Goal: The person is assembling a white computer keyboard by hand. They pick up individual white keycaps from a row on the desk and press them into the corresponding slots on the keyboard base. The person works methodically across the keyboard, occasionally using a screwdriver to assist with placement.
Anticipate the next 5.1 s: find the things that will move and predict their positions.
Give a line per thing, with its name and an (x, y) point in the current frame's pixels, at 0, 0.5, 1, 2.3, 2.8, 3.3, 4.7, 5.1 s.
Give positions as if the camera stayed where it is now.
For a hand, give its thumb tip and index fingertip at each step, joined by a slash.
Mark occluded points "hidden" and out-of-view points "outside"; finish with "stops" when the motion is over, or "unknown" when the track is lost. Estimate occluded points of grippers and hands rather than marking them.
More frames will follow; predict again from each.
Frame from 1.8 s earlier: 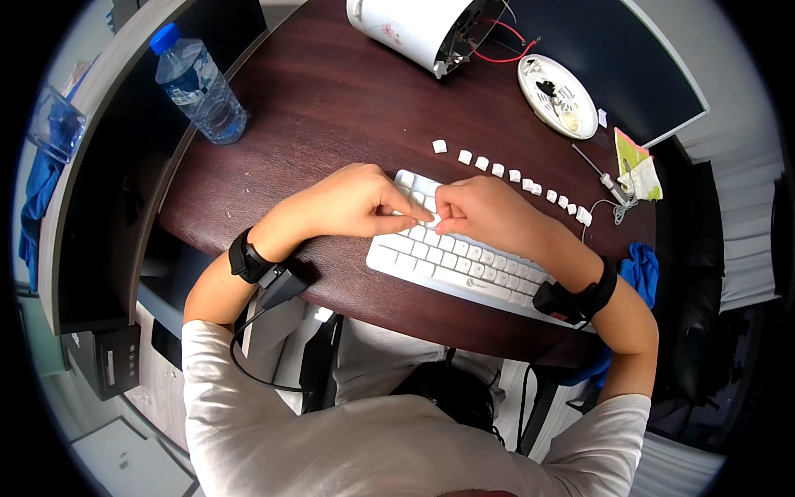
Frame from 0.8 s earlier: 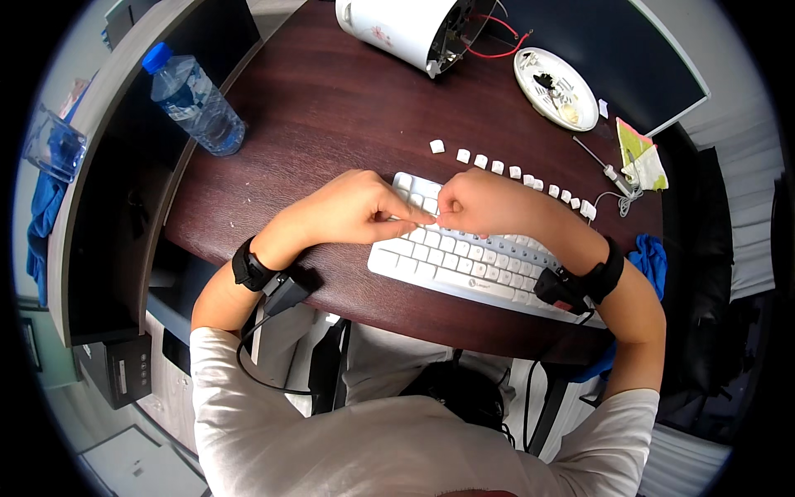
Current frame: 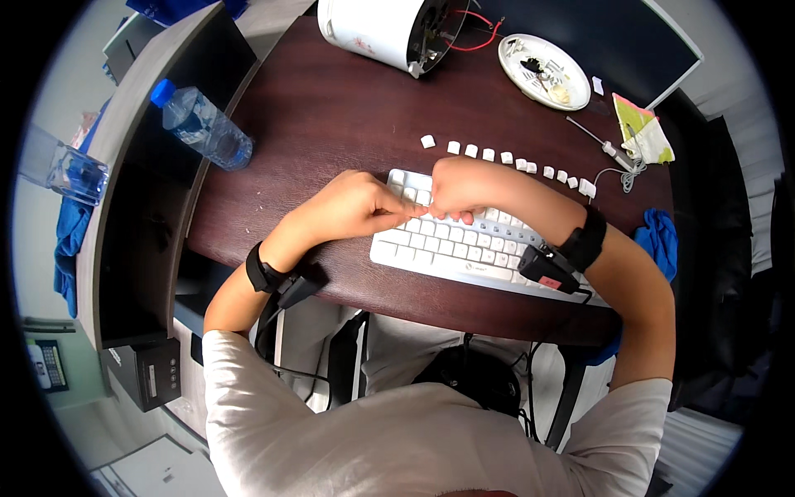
screwdriver with white and gray handle: (605, 145) (605, 145) (605, 145) (601, 142) (629, 132) (516, 221) (492, 250) (486, 255)
left hand: (403, 219)/(422, 213) (403, 222)/(412, 210) (399, 222)/(403, 192) (415, 224)/(420, 203) (404, 224)/(416, 204) (404, 224)/(421, 201) (423, 233)/(425, 201) (422, 232)/(424, 199)
right hand: (435, 213)/(445, 217) (436, 206)/(448, 211) (461, 205)/(461, 194) (604, 160)/(610, 144) (645, 151)/(646, 137) (542, 235)/(541, 210) (507, 275)/(522, 260) (500, 284)/(514, 262)

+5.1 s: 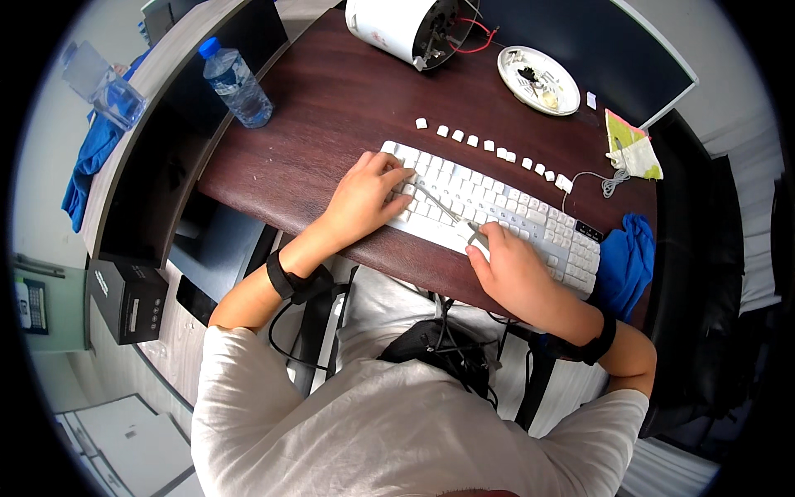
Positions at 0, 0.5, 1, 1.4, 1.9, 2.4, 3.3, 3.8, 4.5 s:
screwdriver with white and gray handle: (460, 224) (458, 231) (503, 201) (505, 192) (461, 176) (417, 155) (584, 130) (600, 159) (602, 157)
left hand: (406, 199)/(411, 171) (404, 192)/(409, 170) (407, 185)/(420, 175) (412, 175)/(413, 164) (406, 175)/(399, 171) (405, 178)/(399, 174) (410, 178)/(410, 173) (408, 177)/(410, 173) (407, 172)/(404, 167)
right hand: (470, 251)/(485, 235) (463, 258)/(476, 241) (514, 229)/(523, 217) (516, 219)/(523, 209) (459, 198)/(470, 186) (415, 175)/(437, 163) (581, 139)/(595, 135) (598, 168)/(607, 160) (420, 177)/(428, 173)

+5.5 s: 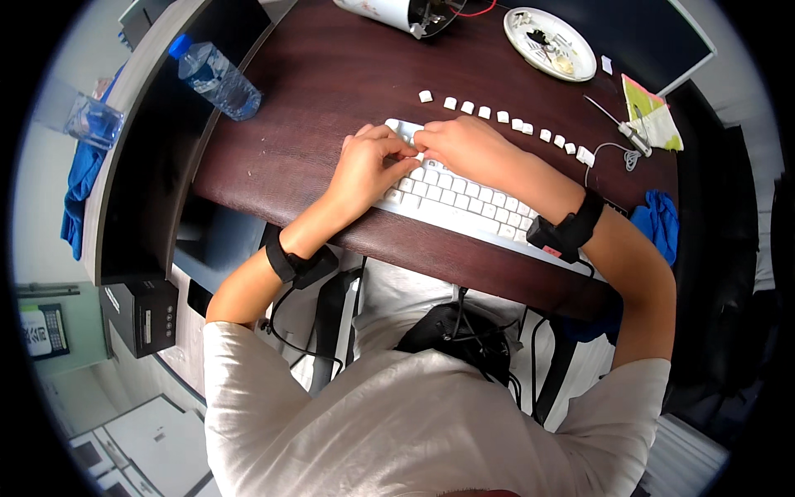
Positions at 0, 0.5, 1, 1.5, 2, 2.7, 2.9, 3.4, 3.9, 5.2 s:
left hand: (413, 165)/(409, 155) (408, 162)/(408, 152) (406, 164)/(404, 157) (404, 165)/(401, 155) (399, 160)/(397, 151) (399, 163)/(402, 153) (400, 159)/(401, 151) (403, 151)/(410, 140) (413, 162)/(415, 155) (409, 163)/(405, 164)
right hand: (424, 159)/(426, 149) (420, 159)/(420, 150) (413, 154)/(415, 148) (413, 152)/(416, 146) (413, 156)/(419, 148) (413, 156)/(421, 150) (417, 149)/(426, 146) (417, 161)/(415, 135) (430, 155)/(417, 146) (418, 165)/(407, 151)

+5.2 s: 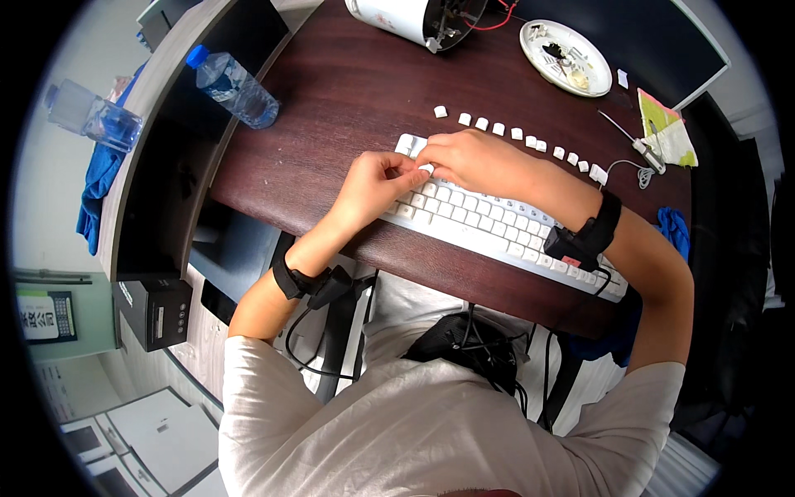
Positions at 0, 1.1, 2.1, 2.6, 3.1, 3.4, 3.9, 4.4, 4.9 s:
white keycap: (440, 112) (440, 112) (440, 112) (440, 112) (440, 112) (440, 112) (457, 143) (449, 171) hidden
left hand: (423, 177)/(419, 178) (414, 179)/(421, 170) (425, 194)/(425, 183) (431, 199)/(430, 181) (405, 124)/(405, 126) (416, 109)/(412, 120) (409, 107)/(406, 124) (431, 197)/(439, 176) (441, 208)/(444, 182)
right hand: (432, 180)/(421, 165) (440, 181)/(447, 167) (454, 177)/(450, 174) (453, 169)/(447, 166) (477, 120)/(472, 105) (457, 113)/(451, 97) (462, 156)/(469, 143) (466, 187)/(463, 183) (468, 188)/(469, 182)

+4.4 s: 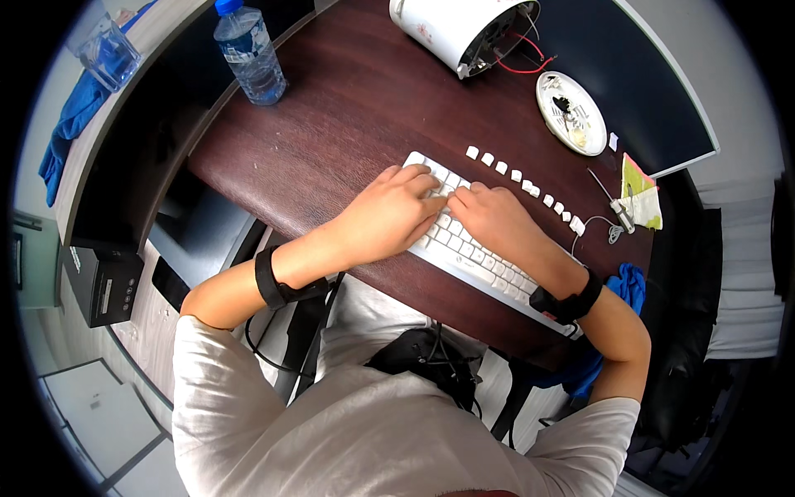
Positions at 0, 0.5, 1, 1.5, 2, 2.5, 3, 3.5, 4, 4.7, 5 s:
white keycap: (472, 152) (472, 152) (472, 152) (472, 152) (472, 152) (465, 147) (461, 209) hidden hidden hidden hidden
left hand: (431, 221)/(442, 202) (437, 232)/(443, 207) (432, 230)/(442, 203) (427, 227)/(434, 205) (419, 216)/(435, 197) (430, 212)/(435, 198) (439, 236)/(450, 205) (444, 246)/(455, 209) (446, 247)/(450, 204) stops
right hand: (460, 215)/(458, 212) (462, 217)/(464, 212) (462, 212)/(461, 206) (450, 211)/(455, 208) (489, 184)/(491, 180) (466, 153)/(470, 141) (463, 217)/(468, 204) stops

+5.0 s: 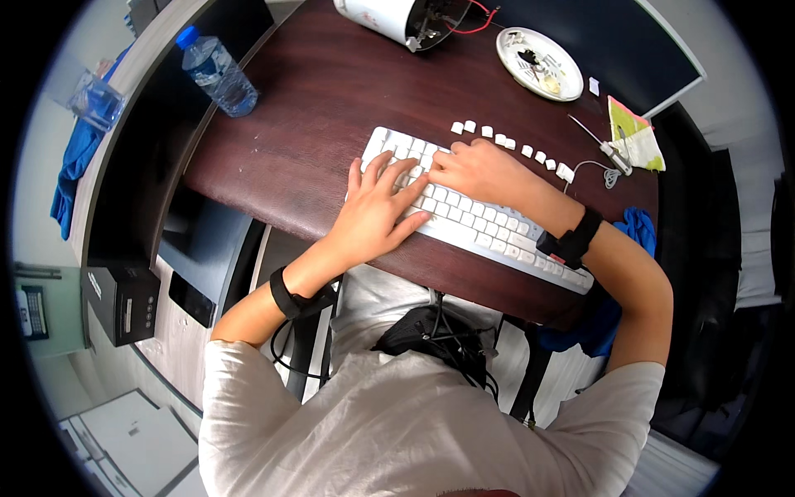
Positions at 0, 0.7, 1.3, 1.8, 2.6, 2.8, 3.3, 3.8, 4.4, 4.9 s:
white keycap: (457, 127) (457, 127) (457, 127) (457, 127) (453, 142) (446, 180) (444, 179) hidden hidden hidden
left hand: (425, 217)/(422, 178) (417, 213)/(419, 175) (425, 226)/(420, 175) (429, 227)/(423, 179) (429, 226)/(423, 174) (433, 227)/(432, 178) (435, 228)/(437, 177) (435, 228)/(434, 176) (437, 228)/(435, 176) (438, 228)/(442, 176)
right hand: (445, 179)/(443, 174) (439, 177)/(439, 173) (438, 177)/(437, 173) (445, 171)/(440, 164) (455, 151)/(460, 141) (446, 184)/(454, 175) (448, 184)/(446, 177) (454, 184)/(444, 177) (445, 180)/(444, 173) (455, 182)/(468, 168)

